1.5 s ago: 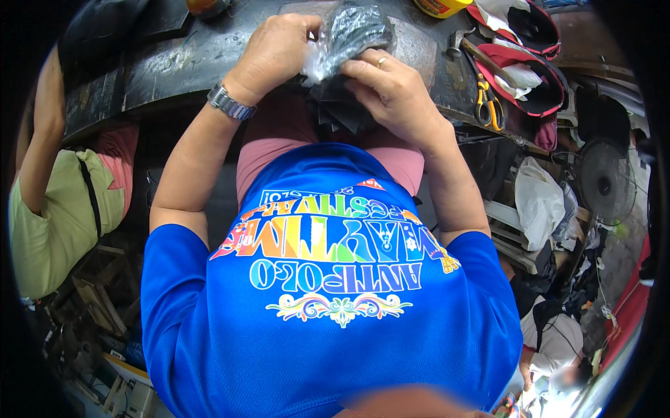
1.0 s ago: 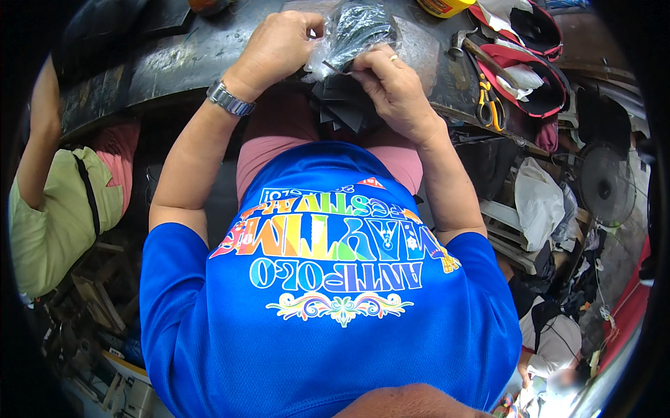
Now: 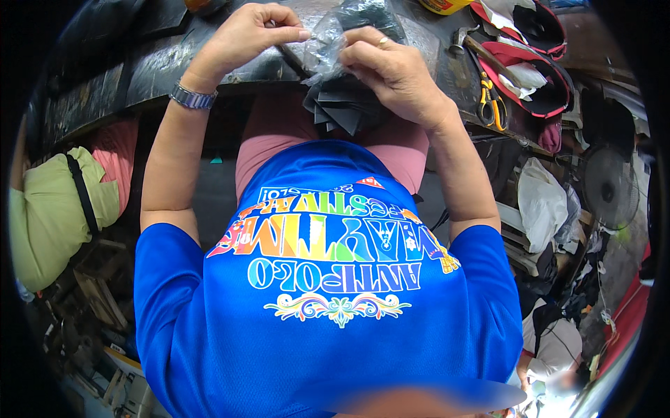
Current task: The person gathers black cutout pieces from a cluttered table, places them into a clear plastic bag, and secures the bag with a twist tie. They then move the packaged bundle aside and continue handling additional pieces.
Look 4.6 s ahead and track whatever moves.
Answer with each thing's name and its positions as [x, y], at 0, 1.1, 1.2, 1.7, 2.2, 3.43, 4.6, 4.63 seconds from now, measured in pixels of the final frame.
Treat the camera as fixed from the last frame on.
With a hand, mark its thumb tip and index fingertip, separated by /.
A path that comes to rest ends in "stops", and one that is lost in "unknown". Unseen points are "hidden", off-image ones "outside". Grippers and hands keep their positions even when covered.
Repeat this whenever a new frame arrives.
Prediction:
clear plastic bag of black pieces: [356, 25] [359, 22] [359, 20] [364, 20] [369, 20] [367, 25] stops
left hand: [301, 38]/[295, 39] [336, 63]/[335, 53] [331, 62]/[332, 52] [337, 53]/[344, 42] [342, 37]/[346, 28] [326, 46]/[327, 43] [332, 61]/[328, 63] [330, 58]/[325, 57]
right hand: [353, 70]/[347, 61] [350, 54]/[348, 46] [349, 50]/[348, 41] [346, 55]/[344, 48] [345, 53]/[348, 45] [345, 61]/[345, 53] [346, 57]/[339, 49] [346, 56]/[339, 49]

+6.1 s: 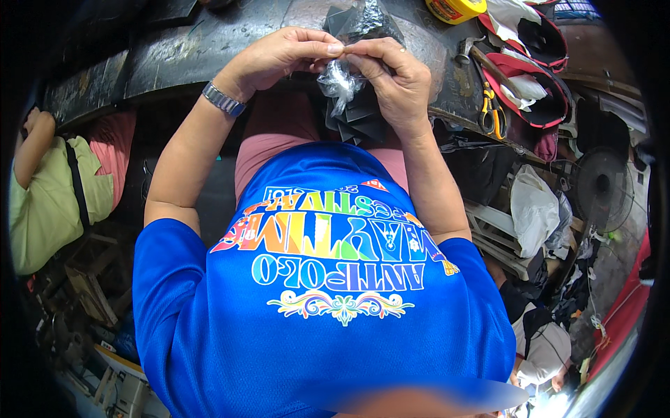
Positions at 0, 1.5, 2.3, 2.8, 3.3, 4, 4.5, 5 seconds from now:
clear plastic bag of black pieces: [366, 27] [365, 34] [374, 37] [371, 37] [377, 37] [374, 31] [376, 27] [371, 34]
thin twist tie: [344, 50] hidden hidden hidden [359, 55] [355, 68] [339, 59] [341, 66]
left hand: [338, 49]/[343, 59] [330, 51]/[324, 52] [333, 49]/[337, 55] [329, 56]/[324, 57] [346, 51]/[356, 56] [348, 74]/[349, 66] [337, 71]/[342, 66] [335, 73]/[338, 74]
right hand: [352, 59]/[350, 49] [350, 77]/[356, 72] [356, 85]/[361, 78] [358, 81]/[360, 77] [356, 81]/[360, 76] [356, 61]/[357, 57] [350, 70]/[352, 34] [350, 71]/[343, 59]

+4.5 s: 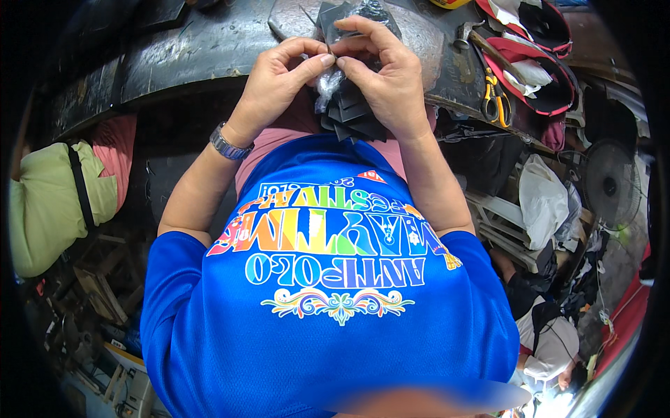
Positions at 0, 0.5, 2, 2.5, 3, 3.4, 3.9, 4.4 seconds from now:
clear plastic bag of black pieces: [366, 15] [362, 22] [358, 38] [356, 26] [296, 29] [353, 1] stops
stack of black cutout pieces: [352, 113] [352, 113] [352, 113] [360, 105] [344, 58] stops
thin twist tie: [330, 50] [333, 57] [338, 66] hidden hidden hidden hidden hidden
left hand: [329, 62]/[334, 57] [327, 64]/[331, 66] [312, 51]/[317, 48] [326, 69]/[311, 25] outside [255, 11]/[258, 3] [246, 10]/[251, 5] [236, 14]/[241, 7]
right hand: [341, 61]/[341, 24] [342, 61]/[333, 49] [379, 68]/[395, 47] [366, 62]/[395, 19] [407, 145]/[403, 138] [391, 120]/[390, 109] [371, 90]/[378, 80] [363, 83]/[370, 74]

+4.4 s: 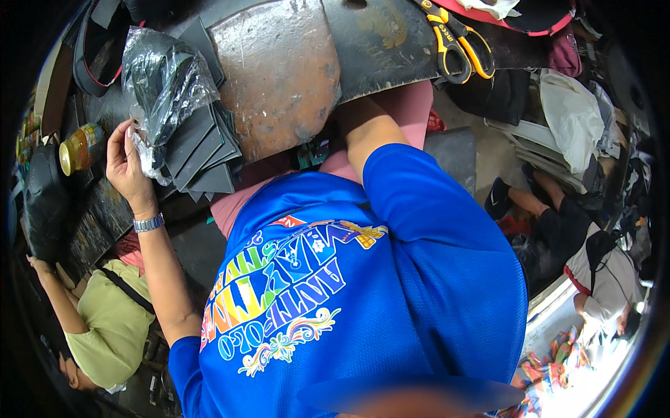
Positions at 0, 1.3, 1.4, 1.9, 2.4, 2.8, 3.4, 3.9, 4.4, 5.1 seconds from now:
pink printed cloth: hidden [365, 86] [365, 89] [367, 97] [362, 116] [343, 119] [329, 124] [330, 123] [352, 91] hidden
left hand: [129, 133]/[129, 122] [299, 122]/[294, 110] [300, 123]/[296, 112] [358, 112]/[356, 100] [322, 122]/[312, 95] [326, 117]/[327, 99] [316, 168]/[298, 131] [305, 105]/[309, 100] [312, 159]/[303, 122] [310, 113]/[334, 88]
right hand: [309, 73]/[313, 57] [397, 77]/[394, 66] [404, 82]/[402, 72] [366, 119]/[363, 79] [369, 102]/[353, 103] [352, 144]/[350, 105] [320, 95]/[316, 86] [347, 148]/[332, 110] [352, 85]/[356, 59] [417, 35]/[424, 19]

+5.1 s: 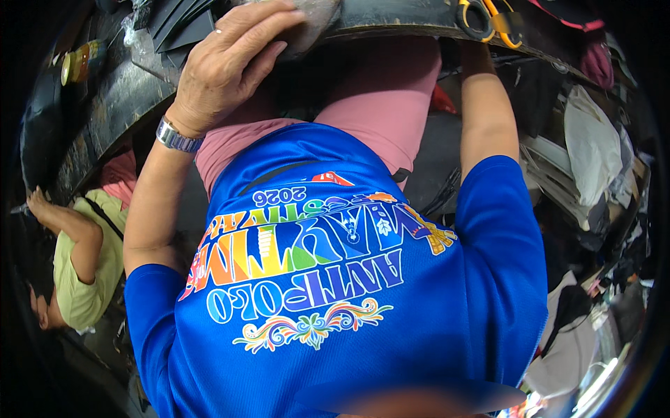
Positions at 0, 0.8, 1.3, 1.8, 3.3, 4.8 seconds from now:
left hand: [274, 40]/[298, 13] [263, 32]/[284, 15] [318, 37]/[323, 13] [239, 156]/[246, 145] [106, 108]/[95, 102] [98, 120]/[86, 110]
right hand: [440, 9]/outside [456, 12]/outside unknown

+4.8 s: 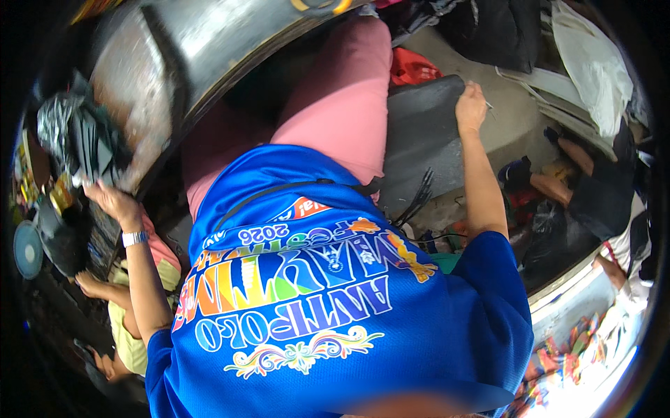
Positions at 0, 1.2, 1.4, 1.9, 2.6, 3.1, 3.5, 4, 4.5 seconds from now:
red plastic bag: [412, 68] [412, 68] [412, 68] [412, 68] [412, 68] [412, 68] [412, 68] [432, 78] [434, 79]
left hand: [101, 180]/[86, 174] [110, 131]/[95, 126] [110, 130]/[95, 124] [107, 136]/[92, 129] [104, 149]/[88, 140] [102, 166]/[86, 159] [105, 207]/[90, 198] [94, 232]/[78, 225] [96, 244]/[79, 236]
right hand: [470, 83]/[467, 82] [480, 73]/[477, 74] [476, 72]/[475, 71] [472, 71]/[470, 73] [470, 74]/[466, 76] [468, 80]/[463, 82] [440, 94]/[443, 94] [425, 108]/[425, 113] [427, 110]/[427, 115]

